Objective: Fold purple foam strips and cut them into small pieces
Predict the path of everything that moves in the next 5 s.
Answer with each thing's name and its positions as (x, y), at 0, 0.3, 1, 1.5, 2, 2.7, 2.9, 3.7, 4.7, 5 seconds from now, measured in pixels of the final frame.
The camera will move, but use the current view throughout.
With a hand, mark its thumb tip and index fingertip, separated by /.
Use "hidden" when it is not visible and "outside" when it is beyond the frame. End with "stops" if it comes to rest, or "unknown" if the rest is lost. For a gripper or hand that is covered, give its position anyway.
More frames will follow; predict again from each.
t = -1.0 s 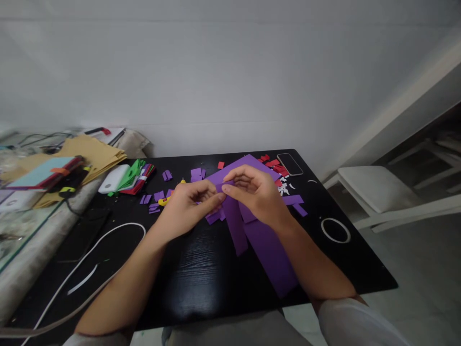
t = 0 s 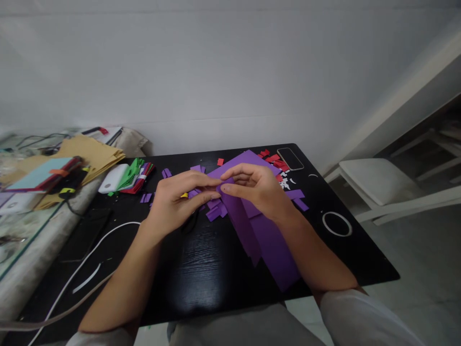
long purple foam strip: (242, 224) (244, 222) (247, 224) (247, 224) (246, 226) (246, 223) (245, 222) (239, 217) (242, 222) (228, 226)
left hand: (217, 197)/(220, 185) (218, 197)/(222, 186) (217, 197)/(224, 189) (219, 198)/(226, 190) (219, 198)/(226, 190) (217, 197)/(225, 191) (216, 193)/(220, 188) (213, 187)/(212, 193) (221, 186)/(218, 192) (203, 202)/(202, 209)
right hand: (222, 189)/(221, 178) (221, 190)/(222, 180) (221, 193)/(221, 180) (221, 193)/(222, 181) (221, 194)/(223, 181) (221, 193)/(222, 180) (221, 190)/(223, 178) (223, 183)/(222, 181) (214, 192)/(217, 197) (223, 219)/(224, 224)

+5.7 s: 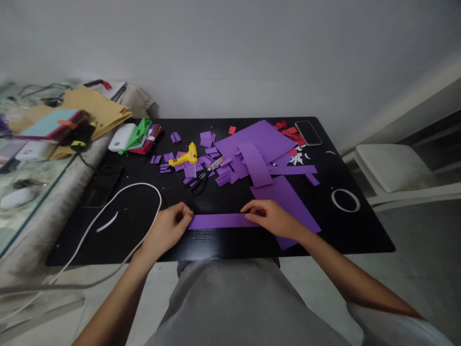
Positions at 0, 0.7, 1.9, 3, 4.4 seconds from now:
long purple foam strip: (223, 221) (228, 249) (227, 240) (227, 199) (224, 195)
left hand: (194, 213)/(190, 222) (219, 264)/(227, 255) (219, 251)/(226, 245) (219, 198)/(224, 196) (214, 202)/(220, 198)
right hand: (245, 216)/(242, 214) (239, 261)/(230, 254) (239, 246)/(230, 243) (234, 195)/(231, 193) (232, 196)/(230, 201)

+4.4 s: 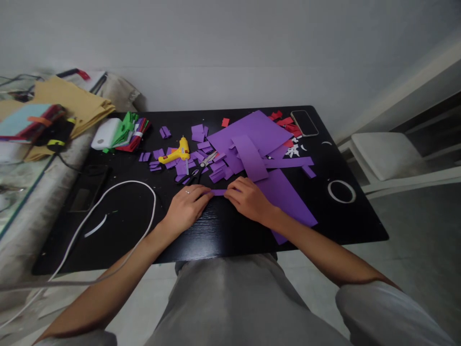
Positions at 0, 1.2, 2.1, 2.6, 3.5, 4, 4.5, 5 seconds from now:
left hand: (209, 199)/(214, 195) (209, 206)/(216, 200) (211, 205)/(215, 203) (210, 205)/(217, 200) (225, 210)/(225, 192) (210, 212)/(206, 193) (204, 212)/(199, 194) (202, 212)/(196, 194)
right hand: (227, 193)/(225, 197) (227, 203)/(228, 206) (225, 203)/(223, 207) (226, 203)/(219, 202) (247, 201)/(243, 196) (248, 200)/(243, 197) (202, 223)/(207, 197) (234, 212)/(235, 194)

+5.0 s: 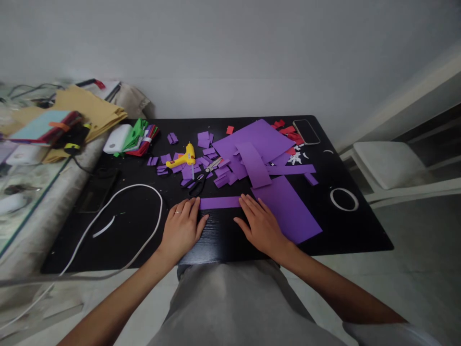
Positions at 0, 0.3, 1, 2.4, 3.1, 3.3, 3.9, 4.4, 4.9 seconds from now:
long purple foam strip: (218, 203) (214, 202) (223, 202) (218, 203) (219, 203) (221, 203) (227, 203) (217, 204) (217, 204)
left hand: (206, 215)/(200, 198) (204, 214)/(197, 199) (210, 216)/(209, 199) (200, 218)/(201, 201) (200, 218)/(200, 202) (205, 215)/(208, 202) (225, 197)/(218, 205) (188, 199)/(183, 210) (187, 198)/(179, 211)
right hand: (237, 217)/(238, 198) (236, 217)/(236, 198) (237, 215)/(235, 199) (232, 196)/(236, 203) (252, 194)/(259, 204) (242, 192)/(249, 203) (236, 203)/(237, 206) (236, 203)/(239, 209) (233, 202)/(235, 205)

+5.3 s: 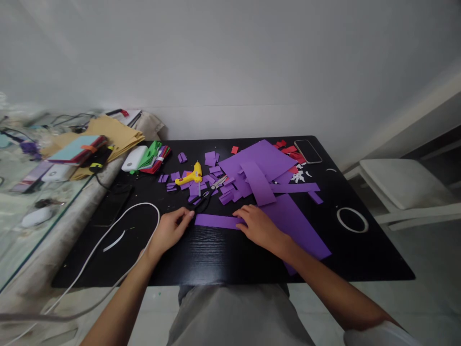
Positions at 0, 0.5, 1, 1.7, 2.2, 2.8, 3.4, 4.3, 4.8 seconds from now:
long purple foam strip: (224, 222) (231, 216) (220, 200) (228, 215) (226, 213) (227, 215) (227, 215) (223, 220) (223, 226)
left hand: (194, 213)/(190, 223) (205, 185)/(206, 185) (215, 195)/(213, 205) (229, 205)/(223, 214) (233, 207)/(224, 211) (232, 210)/(224, 215) (233, 209)/(224, 214) (229, 201)/(228, 211) (232, 205)/(229, 212)
right hand: (238, 225)/(232, 217) (243, 217)/(243, 217) (226, 209)/(228, 207) (236, 203)/(228, 202) (235, 205)/(228, 198) (235, 208)/(227, 200) (234, 206)/(229, 203) (233, 202)/(236, 195) (232, 202)/(233, 195)

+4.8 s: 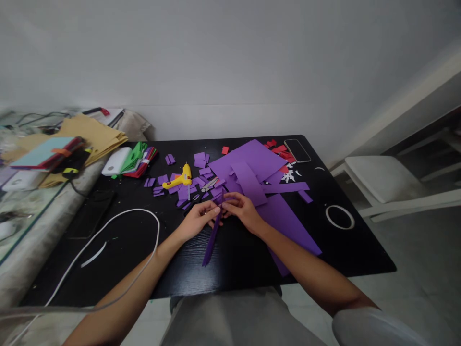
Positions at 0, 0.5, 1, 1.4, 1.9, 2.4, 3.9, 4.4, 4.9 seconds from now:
long purple foam strip: (214, 232) (213, 228) (214, 221) (212, 224) (209, 225) (206, 235) (200, 242) (197, 245) (196, 247)
left hand: (223, 209)/(219, 215) (220, 206)/(217, 214) (216, 201)/(215, 208) (223, 211)/(220, 207) (225, 216)/(222, 211) (223, 212)/(220, 212) (220, 209)/(218, 213) stops
right hand: (222, 205)/(223, 197) (222, 205)/(224, 199) (224, 203)/(224, 202) (223, 203)/(227, 194) (228, 196)/(228, 197) (222, 203)/(223, 205) (220, 210)/(220, 208) (219, 213)/(219, 209) (218, 214)/(219, 210)

